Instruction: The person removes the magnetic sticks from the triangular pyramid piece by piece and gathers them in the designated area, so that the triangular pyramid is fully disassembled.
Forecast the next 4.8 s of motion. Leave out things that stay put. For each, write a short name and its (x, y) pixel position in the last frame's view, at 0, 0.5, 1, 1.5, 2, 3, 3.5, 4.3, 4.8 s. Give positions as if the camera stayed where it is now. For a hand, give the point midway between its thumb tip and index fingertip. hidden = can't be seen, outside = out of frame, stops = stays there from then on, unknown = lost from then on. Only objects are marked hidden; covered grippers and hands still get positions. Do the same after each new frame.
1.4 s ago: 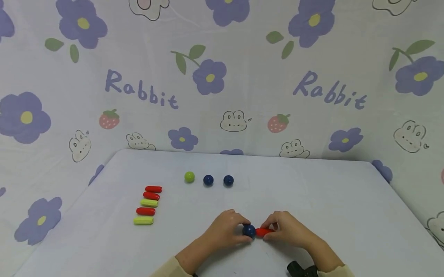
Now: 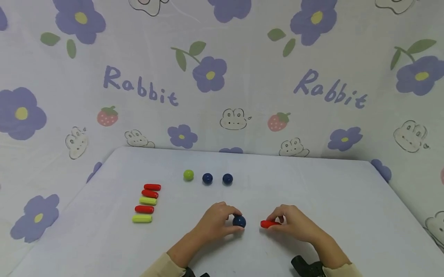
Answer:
dark blue magnetic ball: (239, 222) (236, 221) (241, 209) (254, 191) (249, 182) stops
red magnetic stick: (271, 225) (272, 224) (274, 224) (274, 224) (275, 225) (275, 227) (274, 225) (246, 233) (179, 236)
left hand: (244, 215) (242, 214) (245, 201) (256, 185) (251, 176) (250, 175) (253, 185) (243, 222) (180, 224)
right hand: (267, 218) (268, 217) (270, 216) (271, 217) (271, 218) (271, 219) (269, 217) (255, 225) (255, 223)

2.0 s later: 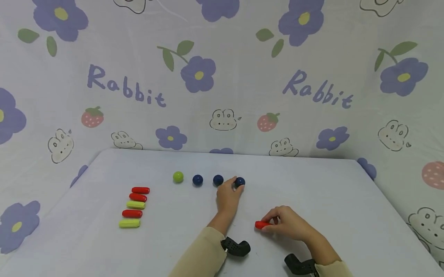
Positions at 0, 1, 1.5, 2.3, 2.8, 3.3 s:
red magnetic stick: (265, 225) (265, 227) (264, 226) (236, 235) (169, 240) (123, 237)
left hand: (242, 176) (241, 176) (243, 186) (233, 223) (169, 227) (130, 225)
right hand: (261, 218) (261, 219) (260, 218) (245, 226) stops

